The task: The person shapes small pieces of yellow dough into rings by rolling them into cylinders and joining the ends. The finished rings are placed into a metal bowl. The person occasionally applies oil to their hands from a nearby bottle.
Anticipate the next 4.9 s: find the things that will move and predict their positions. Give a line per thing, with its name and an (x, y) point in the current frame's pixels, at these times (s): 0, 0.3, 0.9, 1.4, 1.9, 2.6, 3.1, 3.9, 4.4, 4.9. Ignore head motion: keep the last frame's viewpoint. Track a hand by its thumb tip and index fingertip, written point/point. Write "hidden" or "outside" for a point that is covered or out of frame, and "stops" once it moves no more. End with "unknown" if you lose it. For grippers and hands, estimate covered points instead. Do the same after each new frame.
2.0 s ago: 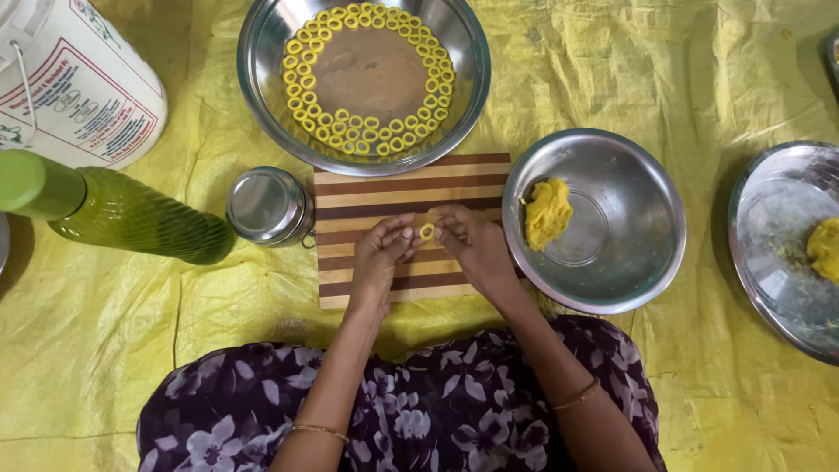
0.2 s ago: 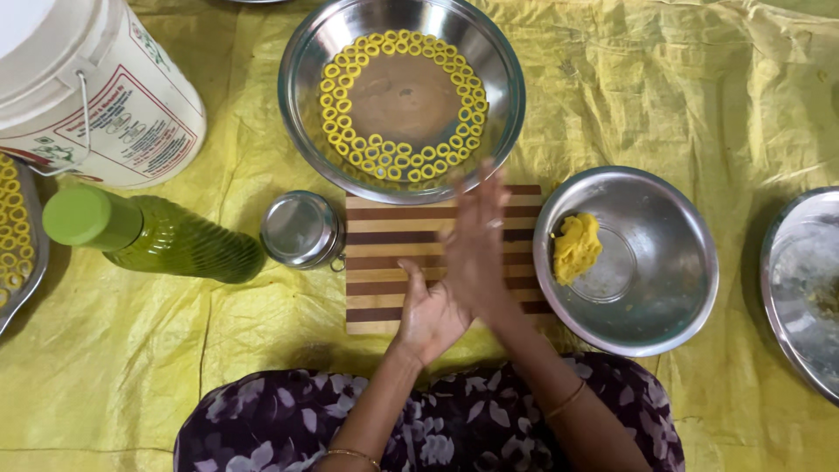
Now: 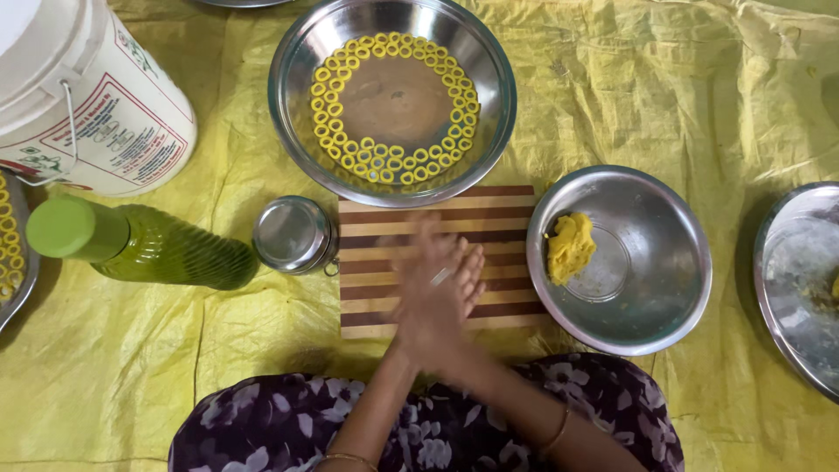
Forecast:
small piece of yellow dough: hidden hidden (448, 310) hidden hidden (448, 302) (424, 294) (379, 278) (435, 240) (433, 240)
left hand: (402, 263)/(463, 244) (397, 268)/(470, 256) (393, 258)/(480, 248) (404, 264)/(451, 236) (411, 270)/(457, 243) (401, 262)/(480, 247) (422, 261)/(461, 232) (320, 256)/(365, 196) (415, 242)/(436, 233) (425, 255)/(428, 251)
right hand: (469, 283)/(473, 234) (432, 237)/(447, 192) (453, 224)/(461, 180) (409, 249)/(443, 203) (397, 274)/(398, 213) (462, 220)/(457, 169) (422, 249)/(459, 222) (400, 286)/(399, 270) (451, 239)/(445, 229) (451, 240)/(450, 227)

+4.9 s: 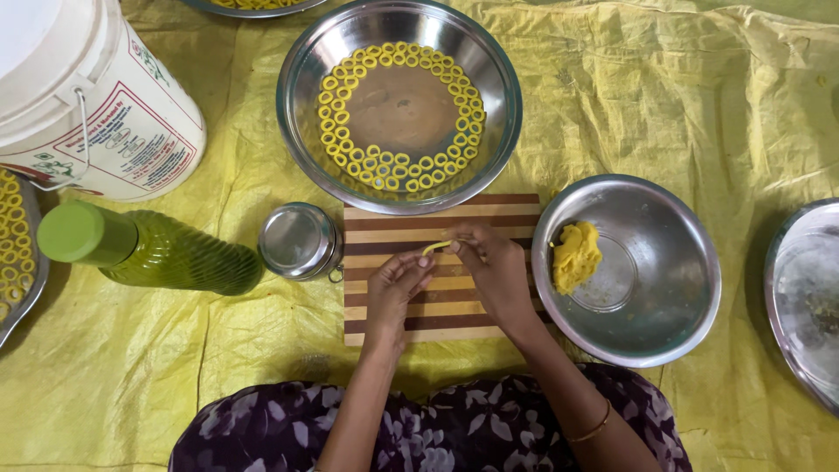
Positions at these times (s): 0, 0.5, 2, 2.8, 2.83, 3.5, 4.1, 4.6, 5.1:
left hand: (427, 261)/(430, 258) (426, 261)/(429, 253) (433, 268)/(435, 259) (424, 258)/(433, 261) (423, 258)/(431, 261) (432, 261)/(436, 259) (427, 260)/(425, 242) (422, 263)/(418, 244) (420, 257)/(418, 240)
right hand: (453, 247)/(452, 234) (446, 266)/(447, 256) (450, 253)/(461, 241) (456, 256)/(434, 244) (455, 255)/(436, 243) (446, 255)/(447, 244) (446, 253)/(448, 239) (454, 246)/(453, 232) (446, 251)/(444, 242)

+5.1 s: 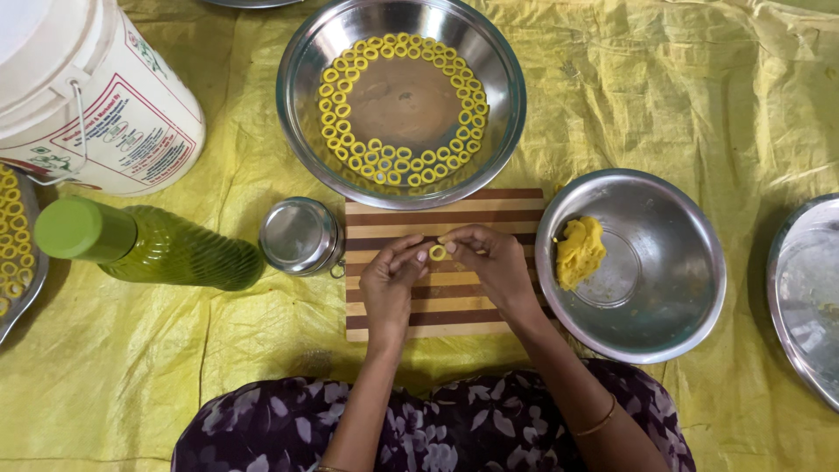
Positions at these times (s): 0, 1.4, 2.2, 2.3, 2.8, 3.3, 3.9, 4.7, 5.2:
round steel container lid: (298, 233) (298, 233) (303, 219) (303, 219) (287, 182) (307, 194) (315, 215) stops
left hand: (423, 253)/(420, 237) (419, 250)/(408, 223) (348, 243)/(298, 180) (343, 237)/(294, 178) (327, 196)/(257, 132) (343, 216)/(281, 150) (358, 237)/(304, 180) (329, 263)/(410, 219) (322, 294)/(415, 253)
right hand: (448, 247)/(447, 239) (438, 145)/(428, 134) (430, 282)/(430, 274) (420, 280)/(419, 270) (301, 265)/(303, 254) (406, 226)/(393, 240) (587, 322)/(562, 355) (461, 391)/(431, 343) (388, 432)/(384, 368)

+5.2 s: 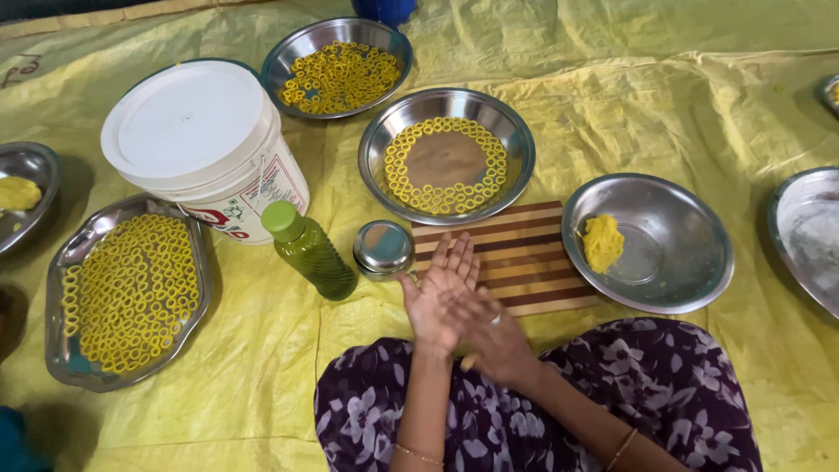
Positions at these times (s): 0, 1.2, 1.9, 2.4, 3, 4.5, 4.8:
left hand: (394, 268)/(454, 235) (410, 261)/(468, 229) (435, 266)/(459, 251) (473, 248)/(438, 235) (474, 237)/(441, 220) (563, 287)/(519, 267) (528, 267)/(495, 247)
right hand: (452, 362)/(443, 317) (463, 312)/(460, 273) (456, 312)/(447, 297) (524, 269)/(475, 266) (527, 265)/(470, 280) (548, 256)/(498, 252) (539, 261)/(499, 253)

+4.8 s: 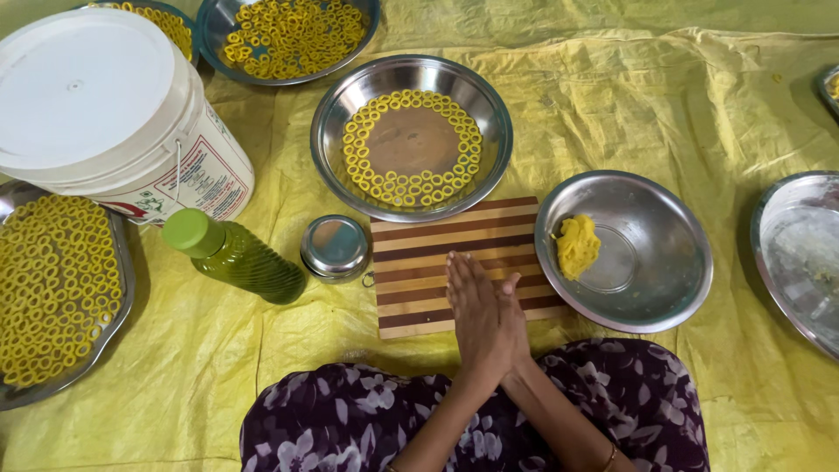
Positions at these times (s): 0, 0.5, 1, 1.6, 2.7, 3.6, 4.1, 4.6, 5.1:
left hand: (500, 287)/(465, 257) (487, 275)/(458, 258) (439, 286)/(456, 282) (431, 277)/(473, 279) (424, 278)/(458, 260) (428, 271)/(456, 250) (378, 263)/(410, 232) (405, 260)/(434, 233) (490, 278)/(490, 260)
right hand: (514, 281)/(469, 262) (508, 280)/(468, 262) (473, 286)/(450, 247) (486, 282)/(464, 248) (433, 272)/(429, 230) (428, 274)/(427, 231) (417, 352)/(421, 301) (417, 326)/(427, 278) (508, 236)/(489, 228)

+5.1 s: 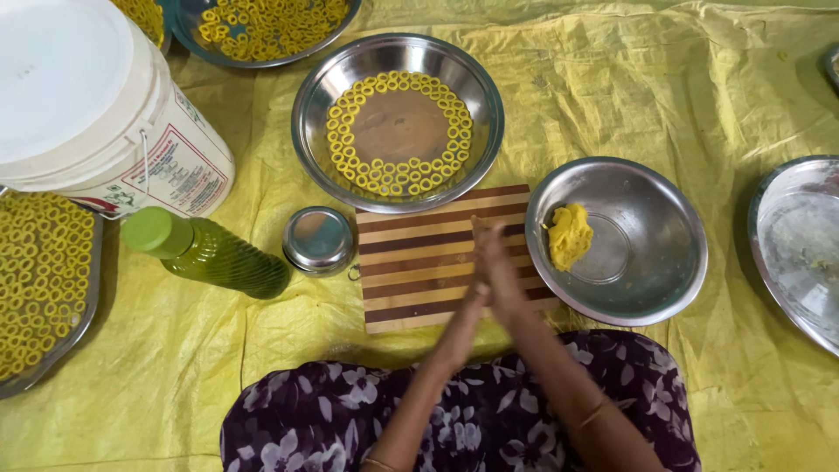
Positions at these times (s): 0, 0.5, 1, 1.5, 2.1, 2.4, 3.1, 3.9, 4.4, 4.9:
left hand: (477, 276)/(480, 254) (426, 249)/(409, 224) (362, 252)/(418, 226) (355, 250)/(390, 221) (416, 255)/(413, 243) (412, 257)/(420, 256) (407, 260)/(407, 290) (412, 261)/(423, 260) (393, 257)/(414, 273) (398, 259)/(418, 272)
right hand: (498, 230)/(479, 221) (489, 243)/(431, 250) (444, 283)/(445, 279) (478, 256)/(479, 270) (479, 270)/(467, 264) (493, 240)/(489, 255) (486, 264)/(493, 265) (466, 246)/(458, 248) (470, 236)/(478, 264) (476, 267)/(485, 262)

